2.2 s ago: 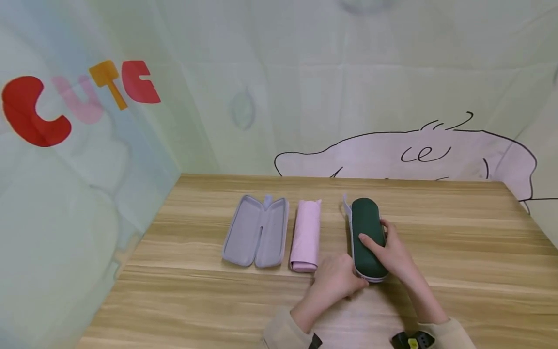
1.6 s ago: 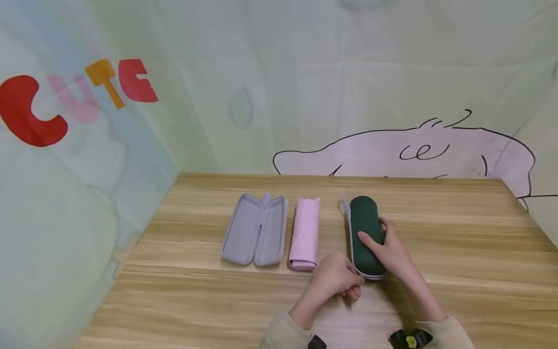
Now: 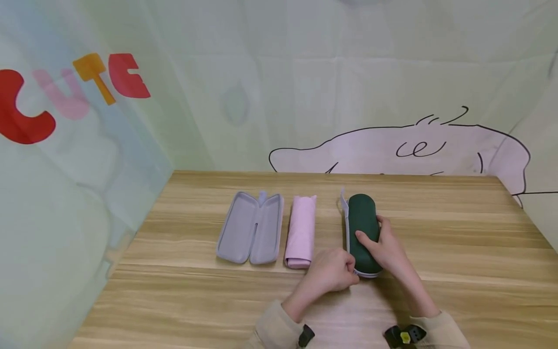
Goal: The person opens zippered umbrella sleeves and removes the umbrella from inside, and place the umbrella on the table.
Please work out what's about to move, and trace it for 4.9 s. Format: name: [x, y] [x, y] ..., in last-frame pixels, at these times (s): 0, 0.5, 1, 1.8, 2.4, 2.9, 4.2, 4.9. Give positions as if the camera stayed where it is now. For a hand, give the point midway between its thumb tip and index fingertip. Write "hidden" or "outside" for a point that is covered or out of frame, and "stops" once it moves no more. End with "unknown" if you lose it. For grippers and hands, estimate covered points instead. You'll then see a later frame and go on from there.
left hand: [341, 276] [339, 275] [333, 268] [326, 261] [326, 258] [326, 256] stops

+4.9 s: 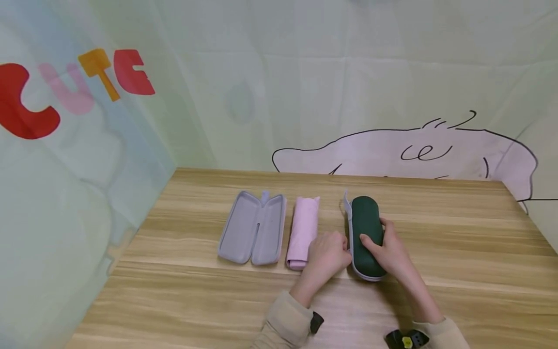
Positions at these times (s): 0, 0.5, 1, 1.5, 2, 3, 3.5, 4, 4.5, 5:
left hand: [329, 254] [329, 250] [330, 246] [330, 245] [330, 241] [332, 233] [331, 231] stops

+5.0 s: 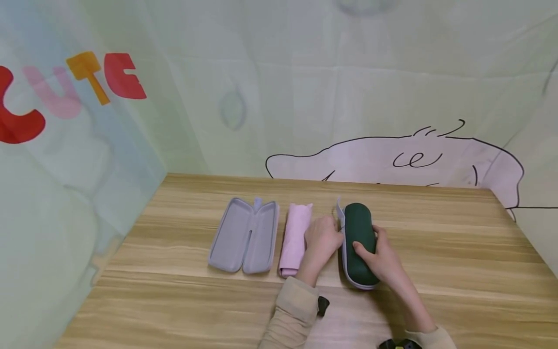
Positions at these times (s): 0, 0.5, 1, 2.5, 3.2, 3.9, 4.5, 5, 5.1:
left hand: [323, 235] [326, 239] [335, 236] [361, 242] [372, 248] [372, 247] [373, 243] [370, 241] [369, 241]
right hand: [353, 233] [352, 233] [353, 232] [363, 227] [369, 228] stops

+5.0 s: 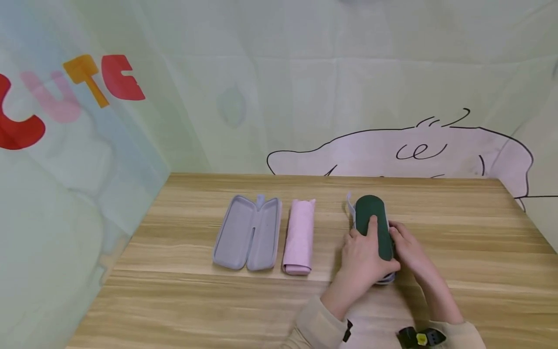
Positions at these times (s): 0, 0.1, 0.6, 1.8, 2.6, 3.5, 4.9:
dark green zippered umbrella case: [374, 238] [374, 239] [373, 238] [371, 237] [370, 237] [365, 237] [358, 238]
left hand: [373, 236] [373, 236] [373, 234] [369, 231] [355, 225] [338, 219] [318, 225]

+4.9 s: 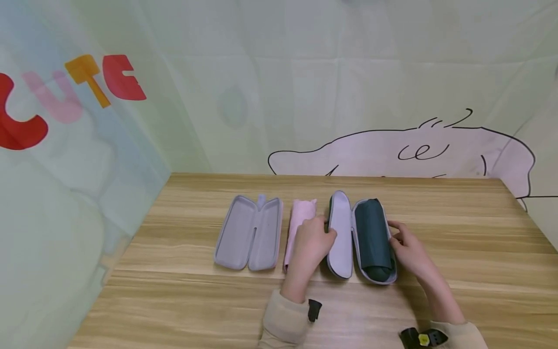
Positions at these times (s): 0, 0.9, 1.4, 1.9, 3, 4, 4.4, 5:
left hand: [319, 225] [315, 238] stops
right hand: [377, 228] [381, 228] [380, 228] [378, 227] [365, 225] [360, 230] stops

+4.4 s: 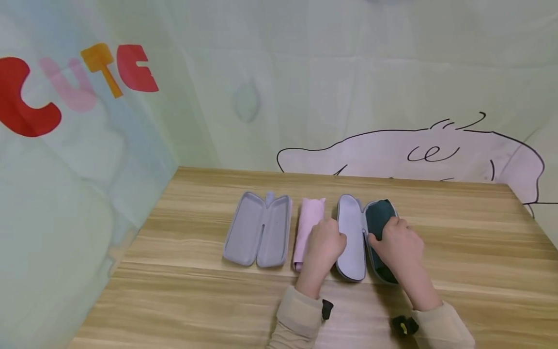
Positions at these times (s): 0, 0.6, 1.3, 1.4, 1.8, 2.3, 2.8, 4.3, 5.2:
dark green folded umbrella: [385, 240] [385, 241] [383, 239] [382, 239] [382, 238] [386, 237] [395, 237] [426, 246] [423, 247]
right hand: [370, 232] [369, 229] [368, 225] [367, 225] [369, 223] [373, 222] [379, 222] [411, 224] [409, 227]

